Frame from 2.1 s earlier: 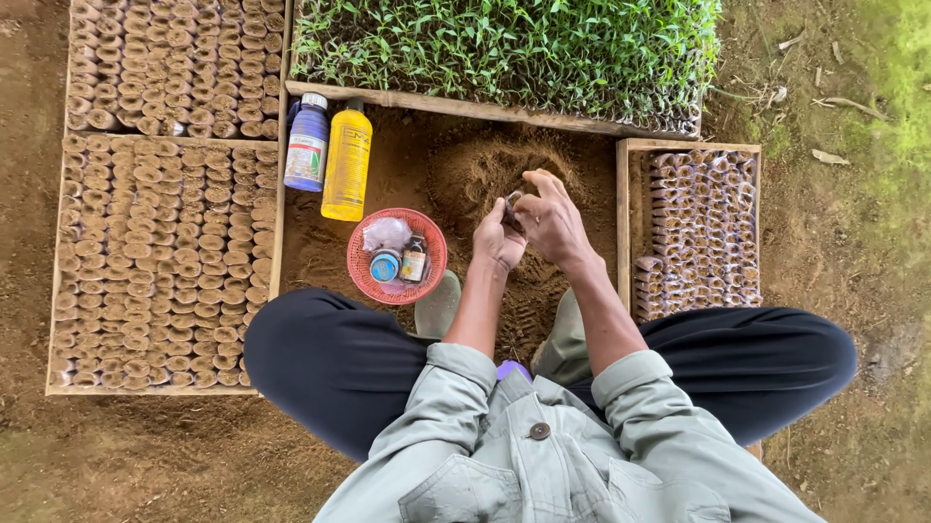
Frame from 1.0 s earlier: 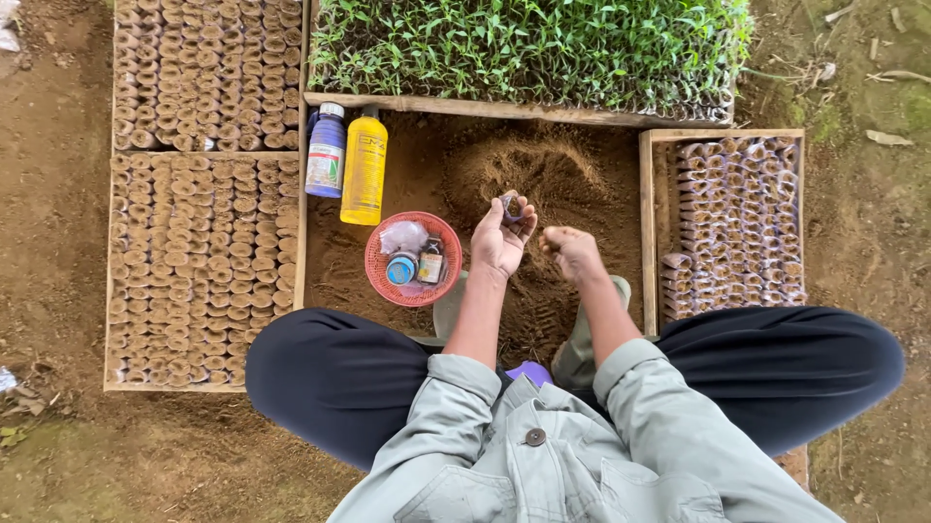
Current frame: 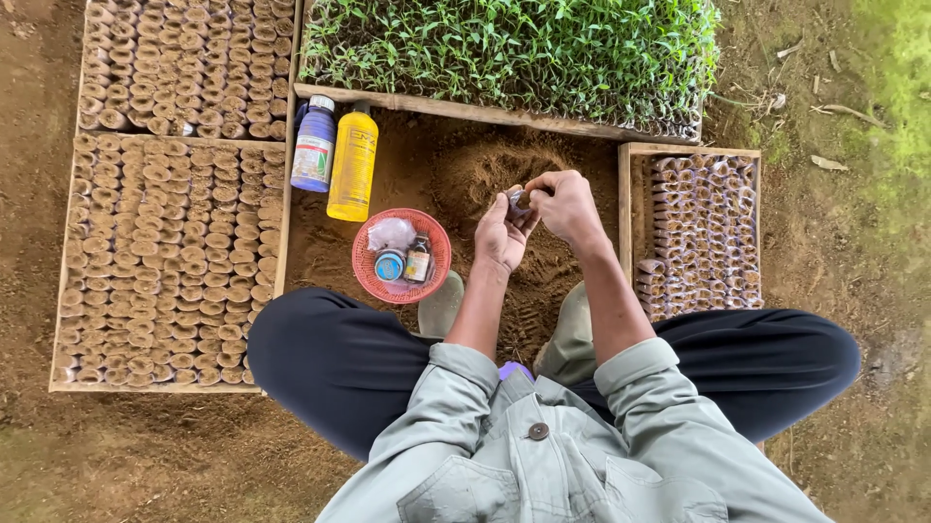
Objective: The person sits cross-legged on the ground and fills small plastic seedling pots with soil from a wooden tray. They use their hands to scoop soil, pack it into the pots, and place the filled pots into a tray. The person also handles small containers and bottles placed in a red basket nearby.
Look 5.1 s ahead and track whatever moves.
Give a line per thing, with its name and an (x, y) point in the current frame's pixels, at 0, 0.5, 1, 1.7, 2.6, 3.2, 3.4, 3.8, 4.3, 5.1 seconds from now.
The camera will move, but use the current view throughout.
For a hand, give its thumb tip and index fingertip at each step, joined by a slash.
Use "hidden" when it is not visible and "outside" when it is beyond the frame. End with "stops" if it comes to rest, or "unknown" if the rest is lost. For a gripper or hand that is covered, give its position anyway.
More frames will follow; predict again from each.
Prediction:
small plastic seedling pot: (518, 205) (519, 205) (522, 203) (517, 202) (517, 200) (521, 203) (520, 202) (524, 203) (544, 211) (579, 225)
left hand: (498, 191)/(515, 186) (499, 191)/(517, 186) (510, 192)/(520, 194) (499, 192)/(510, 188) (499, 192)/(508, 186) (501, 191)/(511, 188) (502, 192)/(513, 189) (507, 191)/(521, 191) (523, 199)/(536, 200) (562, 211)/(567, 222)
right hand: (533, 198)/(524, 190) (535, 190)/(526, 184) (532, 188)/(526, 185) (530, 238)/(535, 229) (555, 194)/(556, 187) (534, 191)/(527, 181) (522, 195)/(526, 183) (533, 189)/(530, 185) (564, 193)/(562, 188) (592, 222)/(589, 218)

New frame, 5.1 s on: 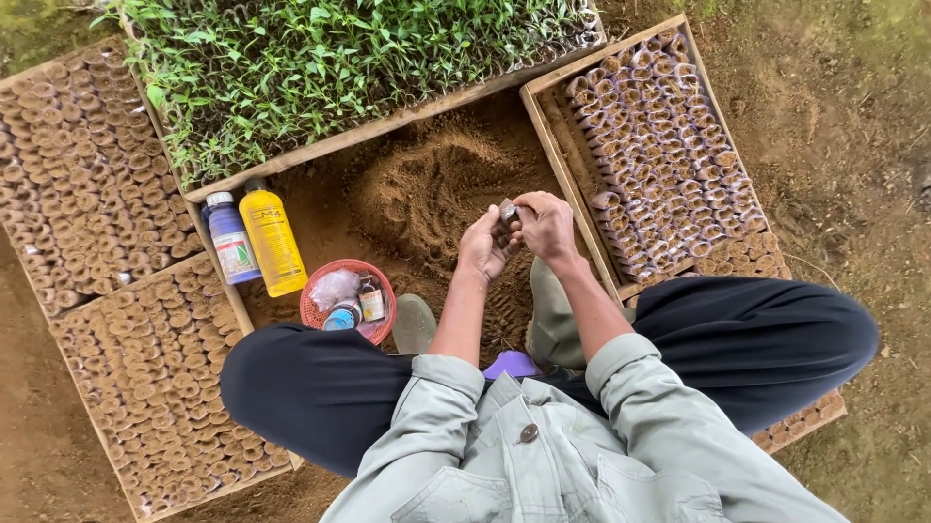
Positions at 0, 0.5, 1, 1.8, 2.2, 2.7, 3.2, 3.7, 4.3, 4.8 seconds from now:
small plastic seedling pot: (506, 216) (590, 168) (603, 180) (577, 196) stops
left hand: (491, 205)/(501, 212) (546, 186)/(545, 189) (600, 169)/(592, 175) (467, 241)/(463, 237) (450, 241)/(451, 239) (386, 247)/(387, 241) (353, 286)/(351, 286) (360, 286)/(357, 285) (357, 279)/(352, 279) (350, 261)/(358, 261)
right hand: (518, 208)/(512, 206) (597, 171)/(593, 165) (602, 181)/(597, 180) (478, 223)/(477, 219) (474, 229)/(471, 226) (417, 236)/(420, 234) (357, 266)/(356, 264) (355, 260)/(351, 259) (357, 254)/(363, 256) (361, 253)/(367, 256)

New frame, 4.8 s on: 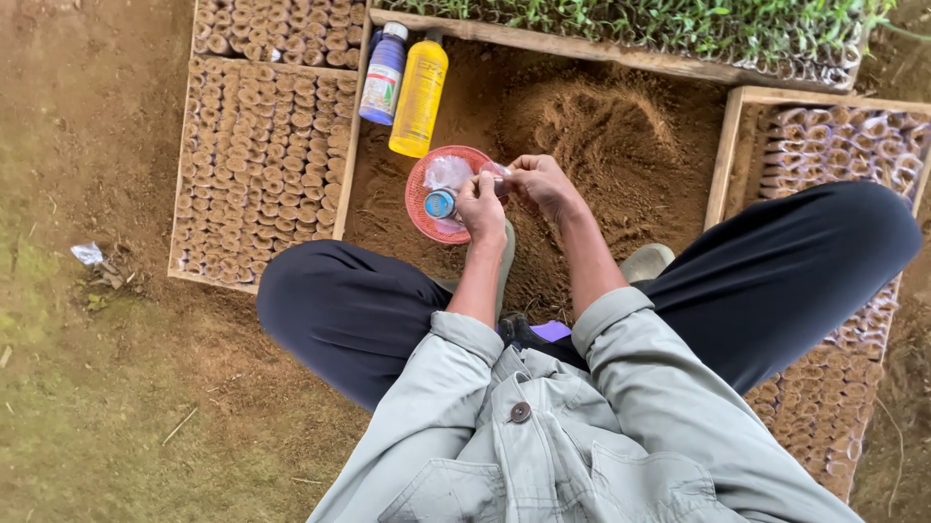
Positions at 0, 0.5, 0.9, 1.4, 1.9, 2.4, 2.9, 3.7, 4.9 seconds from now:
small plastic seedling pot: (495, 173) (531, 173) (559, 188) (540, 191) (536, 191) (541, 190) stops
left hand: (484, 174)/(491, 177) (515, 166)/(519, 175) (552, 168)/(552, 181) (525, 177)/(531, 184) (521, 179)/(528, 185) (524, 179)/(530, 186) (529, 177)/(534, 184) (531, 176)/(535, 185) (531, 175)/(543, 181)
right hand: (503, 173)/(506, 179) (541, 174)/(536, 172) (560, 176)/(570, 169) (571, 194)/(580, 190) (563, 215)/(559, 211) (590, 174)/(585, 170) (571, 180)/(565, 174) (569, 192)/(552, 180) (559, 184)/(559, 185)

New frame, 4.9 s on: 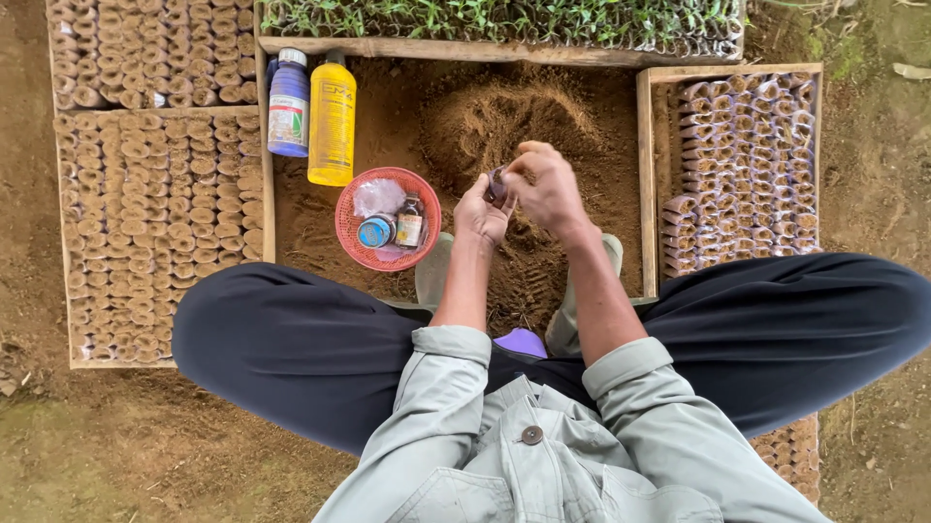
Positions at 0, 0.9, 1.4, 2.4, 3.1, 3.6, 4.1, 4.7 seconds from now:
small plastic seedling pot: (498, 186) (488, 185) (492, 184) (504, 180) (505, 180) (508, 178) (507, 173) (516, 181)
left hand: (479, 174)/(491, 178) (469, 173)/(486, 174) (472, 173)/(487, 172) (485, 164)/(498, 162) (488, 166)/(502, 164) (493, 162)/(506, 159) (492, 162)/(509, 157) (496, 166)/(513, 165)
right hand: (511, 177)/(511, 178) (504, 216)/(522, 208) (541, 169)/(537, 171) (528, 170)/(517, 159) (526, 172)/(515, 164) (536, 175)/(517, 164) (517, 173)/(518, 176) (532, 162)/(540, 167)

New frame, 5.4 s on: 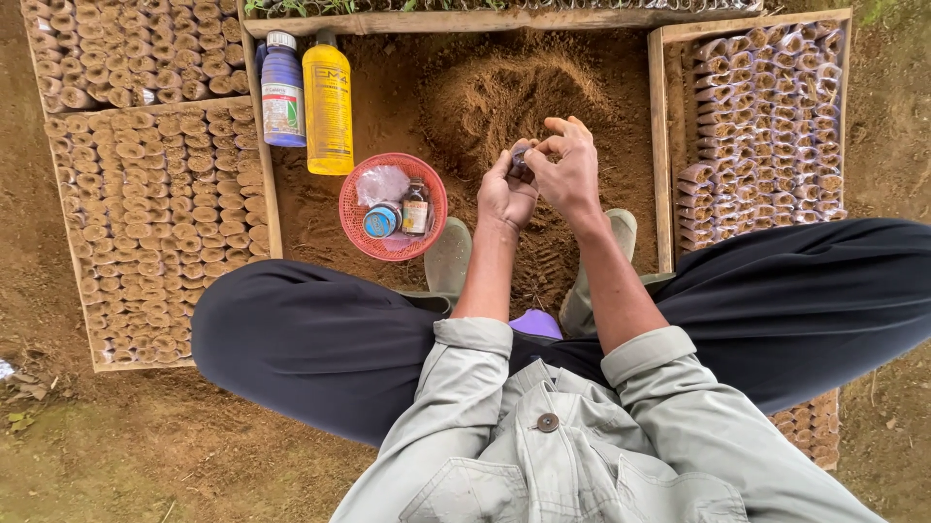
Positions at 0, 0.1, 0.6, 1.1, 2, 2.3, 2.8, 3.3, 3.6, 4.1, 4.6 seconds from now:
small plastic seedling pot: (521, 163) (519, 163) (510, 156) (509, 149) (496, 134) (500, 135) (509, 144) stops
left hand: (502, 149)/(519, 142) (501, 149)/(518, 143) (492, 142)/(504, 135) (495, 139)/(505, 136) (478, 126)/(485, 119) (477, 127)/(490, 119) (487, 131)/(498, 123) (492, 134)/(501, 127) stops
right hand: (532, 157)/(533, 158) (532, 156)/(532, 156) (521, 162)/(517, 154) (521, 155)/(519, 148) (502, 164)/(502, 156) (535, 134)/(534, 139) (538, 121)/(533, 117) (536, 137)/(521, 128) (536, 136)/(521, 125) (528, 150)/(520, 138) (527, 148)/(524, 133)

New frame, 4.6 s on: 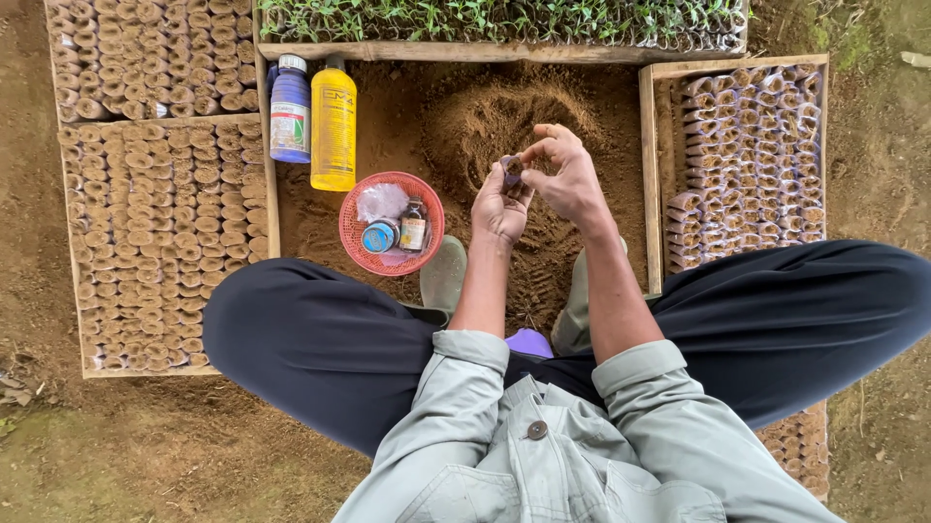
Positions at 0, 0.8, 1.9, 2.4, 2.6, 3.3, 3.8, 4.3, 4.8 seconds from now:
small plastic seedling pot: (511, 173) (513, 189) (494, 168) (500, 168) (498, 168) (504, 174) (512, 174) (531, 171) (558, 180)
left hand: (494, 161)/(502, 158) (498, 171)/(504, 177) (469, 158)/(487, 148) (479, 156)/(493, 148) (481, 155)/(494, 148) (483, 158)/(504, 150) (490, 157)/(513, 155) (516, 157)/(537, 154) (548, 162)/(559, 162)
right hand: (526, 175)/(524, 162) (517, 182)/(518, 178) (520, 186)/(521, 182) (520, 156)/(512, 149) (520, 163)/(506, 153) (519, 154)/(514, 148) (507, 183)/(511, 159) (534, 159)/(532, 153) (563, 170)/(562, 158)

